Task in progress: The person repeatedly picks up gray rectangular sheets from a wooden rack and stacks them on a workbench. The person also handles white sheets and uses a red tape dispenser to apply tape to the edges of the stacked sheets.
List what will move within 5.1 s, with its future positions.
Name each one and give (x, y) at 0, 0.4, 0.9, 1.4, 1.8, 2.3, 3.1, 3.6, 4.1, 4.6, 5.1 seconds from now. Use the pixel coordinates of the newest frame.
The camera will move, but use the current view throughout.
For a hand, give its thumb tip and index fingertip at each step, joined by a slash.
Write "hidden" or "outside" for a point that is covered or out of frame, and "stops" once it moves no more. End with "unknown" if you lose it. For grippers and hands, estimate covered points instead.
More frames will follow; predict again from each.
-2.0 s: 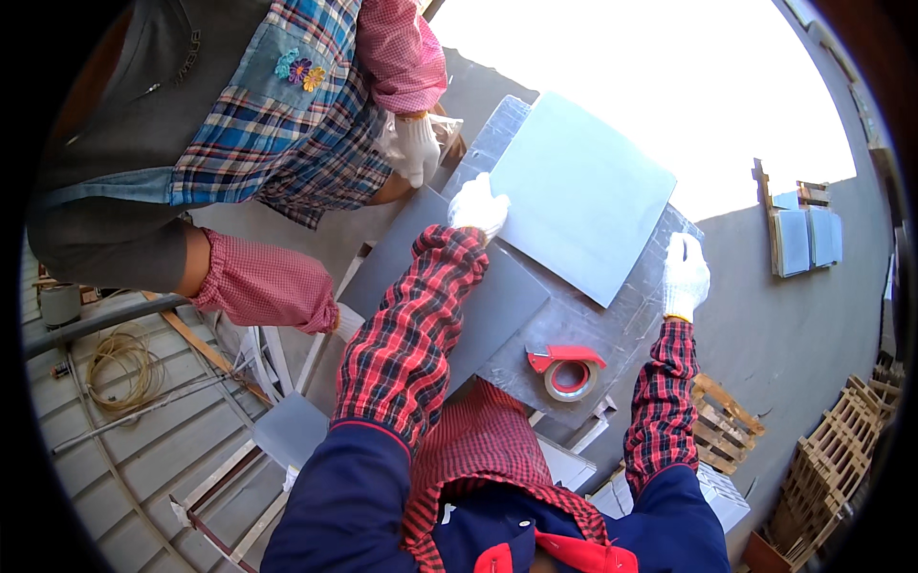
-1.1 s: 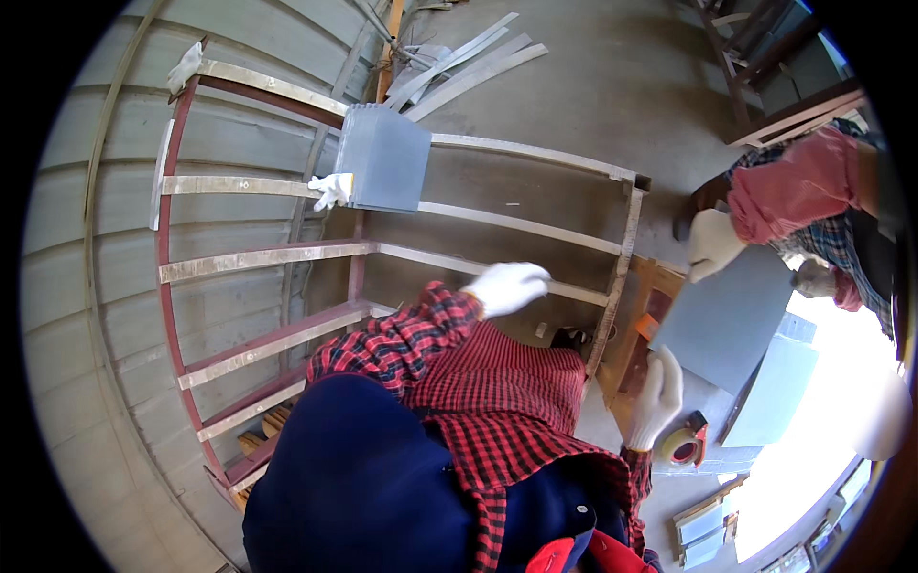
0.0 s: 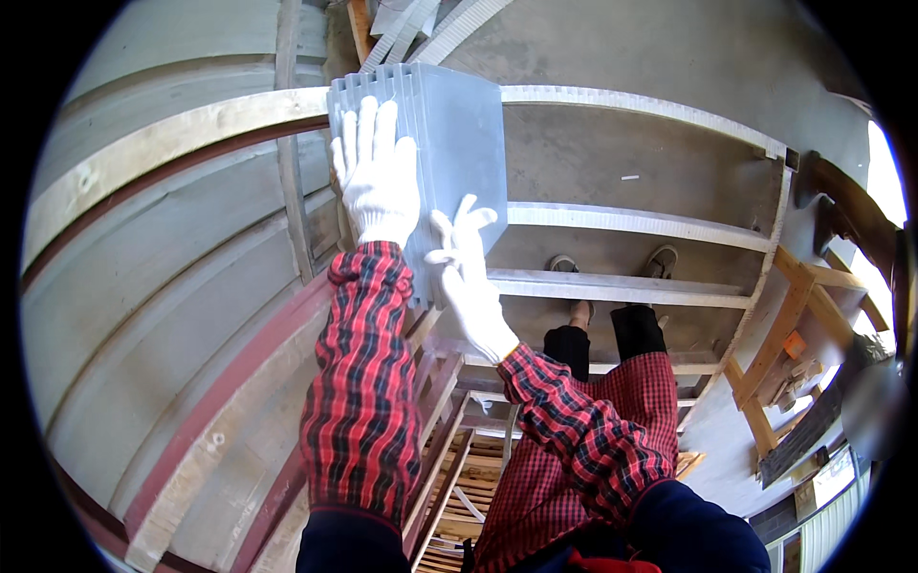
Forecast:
gray square sheet: (462, 158) (462, 158) (462, 158) (462, 158) (462, 158) (462, 158) (456, 153) (457, 151) (562, 170) (679, 334) (738, 454)
loose white work glove: (459, 236) (492, 89) (503, 67) (503, 188) (482, 224) (406, 135) (339, 168) stops
left hand: (401, 146)/(385, 108) (411, 151)/(382, 106) (417, 156)/(382, 108) (410, 156)/(379, 110) (404, 153)/(376, 112) (398, 159)/(376, 126) (385, 212)/(350, 187) (423, 190)/(371, 154) (421, 191)/(374, 155) (398, 190)/(348, 159) (675, 401)/(683, 375)
right hand: (451, 262)/(466, 211) (480, 118)/(484, 83) (486, 83)/(488, 56) (488, 200)/(493, 176) (477, 242)/(479, 214) (413, 200)/(397, 162) (419, 212)/(456, 164) (431, 226)/(455, 172) (582, 199)/(580, 199) (688, 413)/(684, 390) outside/(713, 569)

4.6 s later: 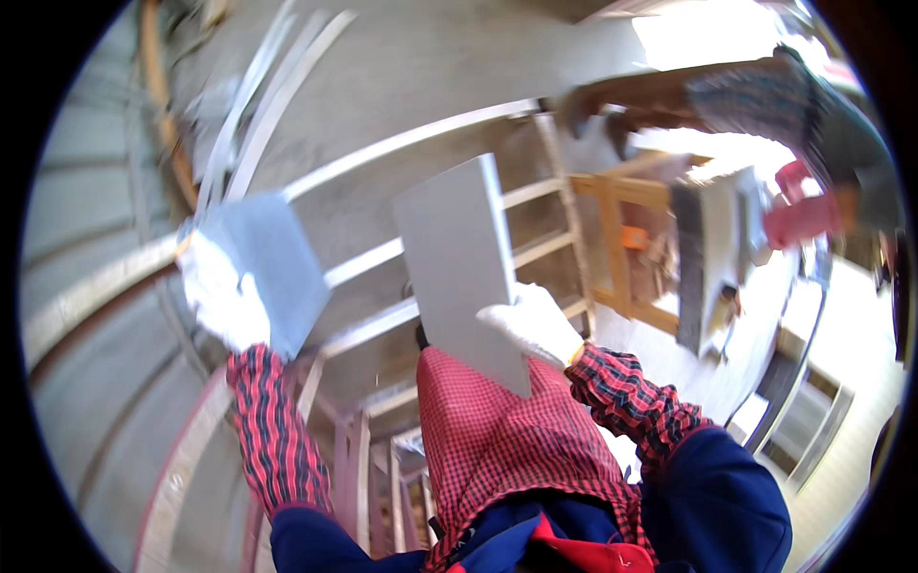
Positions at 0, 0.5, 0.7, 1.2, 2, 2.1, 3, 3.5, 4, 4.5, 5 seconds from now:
gray square sheet: (459, 272) (584, 326) (640, 346) (715, 321) (743, 261) (744, 257) (746, 238) (749, 232) (749, 224) (749, 224) (759, 224)
left hand: (247, 275)/(210, 264) (477, 313)/(490, 301) (553, 323)/(548, 317) (710, 293)/(691, 284) (751, 228)/(735, 222) (752, 225)/(736, 218) (749, 203)/(735, 199) (755, 198)/(740, 192) (747, 184)/(734, 176) (751, 186)/(741, 169) (749, 178)/(740, 161)
right hand: (489, 314)/(488, 306) (659, 448)/(647, 421) (695, 429)/(682, 410) (740, 365)/(725, 357) (757, 299)/(739, 294) (756, 294)/(739, 289) (757, 274)/(741, 270) (755, 268)/(739, 264) (756, 261)/(741, 256) (752, 254)/(735, 256) (757, 265)/(750, 267)

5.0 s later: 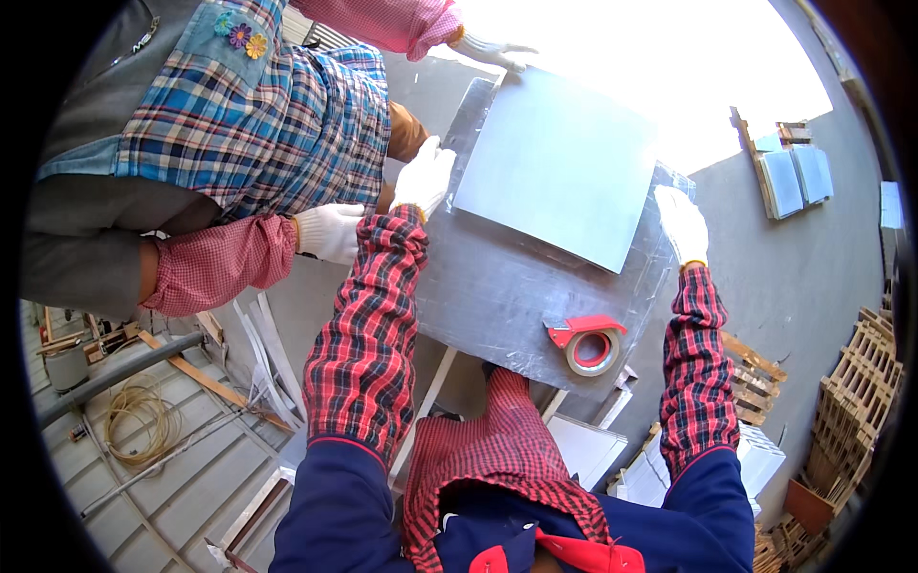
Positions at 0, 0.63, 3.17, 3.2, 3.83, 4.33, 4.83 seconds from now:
loose white work glove: (288, 481) (288, 481) (302, 432) (307, 432) (352, 476) (362, 449) (285, 473)
left hand: (453, 156)/(442, 143) (411, 252)/(405, 231) (315, 482)/(306, 479) (315, 483)/(306, 479) (315, 481)/(305, 477) stops
right hand: (656, 196)/(663, 196) (598, 224)/(625, 189) (298, 435)/(297, 432) (304, 431)/(304, 430) (350, 477)/(354, 472) (357, 441)/(355, 442) (289, 481)/(282, 476)

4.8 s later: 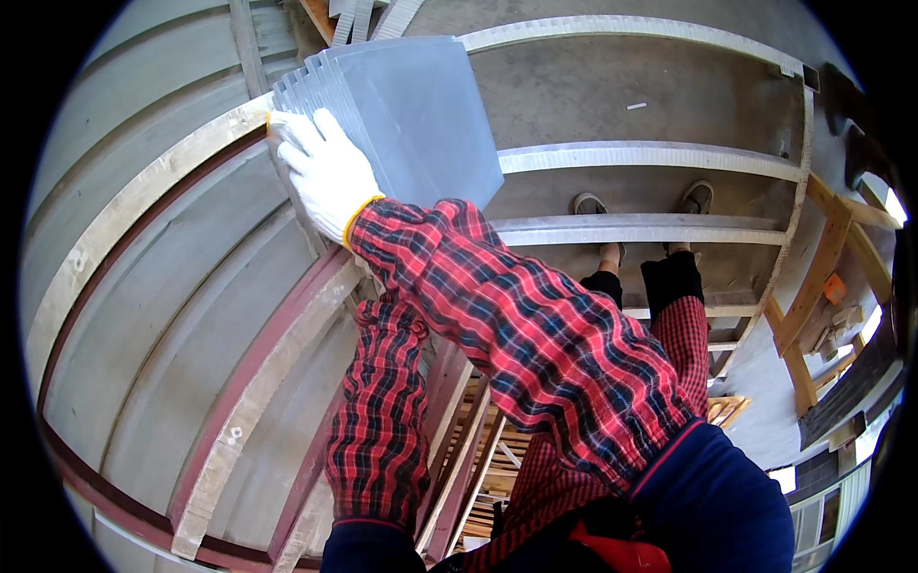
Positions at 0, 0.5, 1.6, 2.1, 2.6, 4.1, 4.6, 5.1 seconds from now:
gray square sheet: (423, 129) (423, 129) (423, 129) (412, 115) (515, 131) (866, 447) hidden hidden
loose white work glove: (294, 140) (318, 164) stops
right hand: (291, 175)/(280, 147) (387, 164)/(432, 116) (550, 172)/(550, 138) (371, 148)/(392, 91) (520, 136)/(526, 117) (841, 475)/(841, 457) (879, 423)/(877, 405) unknown

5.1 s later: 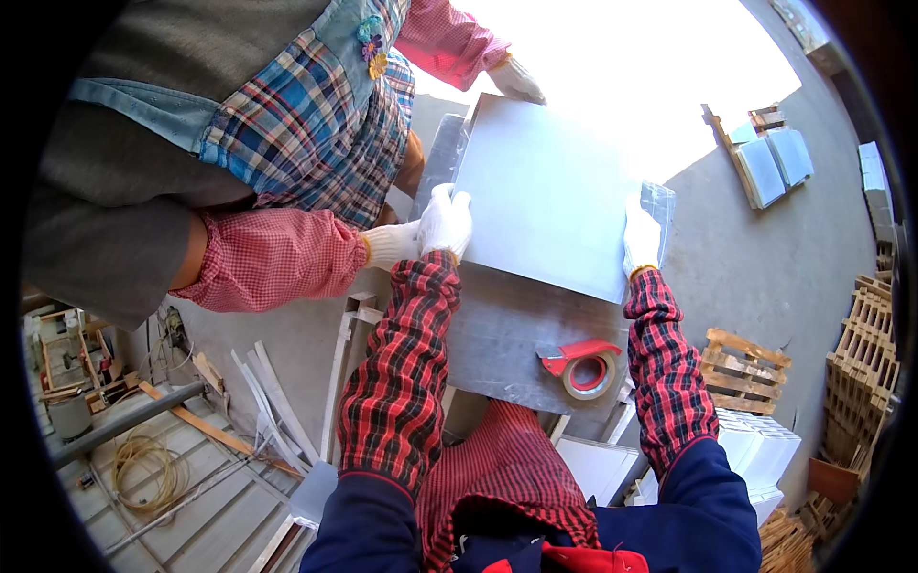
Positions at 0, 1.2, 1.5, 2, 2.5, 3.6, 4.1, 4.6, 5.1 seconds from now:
gray square sheet: (549, 198) (545, 228) (545, 228) (520, 182) (550, 201) (544, 195) (530, 207) (497, 188) (506, 189)
left hand: (462, 193)/(449, 191) (441, 446)/(442, 430) (473, 432)/(480, 417) (554, 238)/(512, 247) (523, 254)/(503, 234) (579, 182)/(504, 198) (575, 209)/(507, 229) (569, 211)/(515, 212) (556, 251)/(529, 228)
right hand: (634, 199)/(623, 208) (590, 483)/(586, 493) (645, 466)/(642, 463) (665, 180)/(659, 145) (612, 243)/(618, 175) (634, 171)/(590, 186) (629, 200)/(578, 190) (609, 250)/(588, 205) (588, 224)/(569, 182)

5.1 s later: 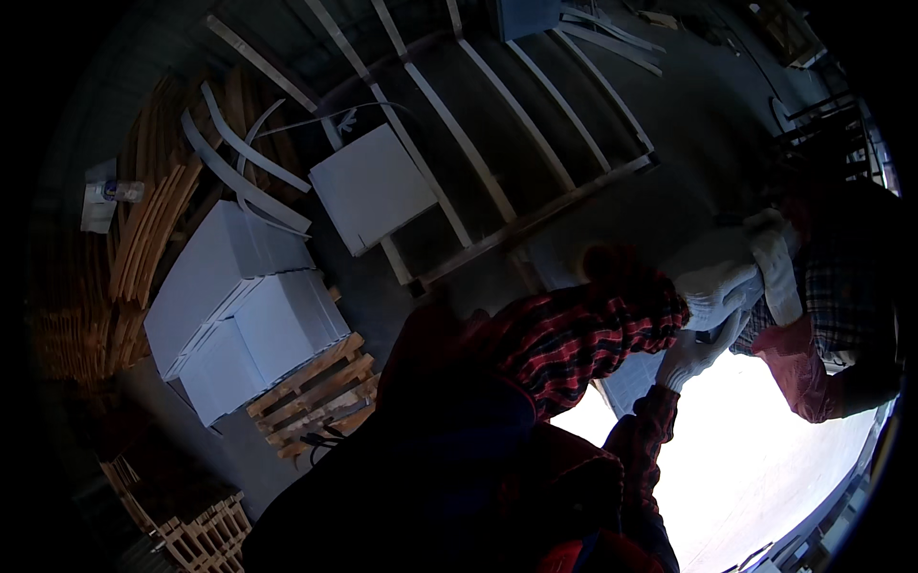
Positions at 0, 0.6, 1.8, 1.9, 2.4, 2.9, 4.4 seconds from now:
gray square sheet: (739, 279) (725, 297) stops
flat white cardboard box: (373, 188) (373, 188) (370, 187) (368, 182) (363, 177) (327, 180) (681, 436)
left hand: (706, 270)/(732, 265) (388, 290)/(388, 288) (356, 235)/(348, 245) (360, 233)/(347, 237) (357, 223)/(358, 229) (266, 234)/(278, 240) (700, 370)/(720, 367)
right hand: (695, 307)/(737, 309) (478, 243)/(495, 225) (421, 200)/(423, 212) (419, 195)/(426, 211) (420, 197)/(426, 200) (404, 264)/(385, 228) (725, 458)/(740, 440)

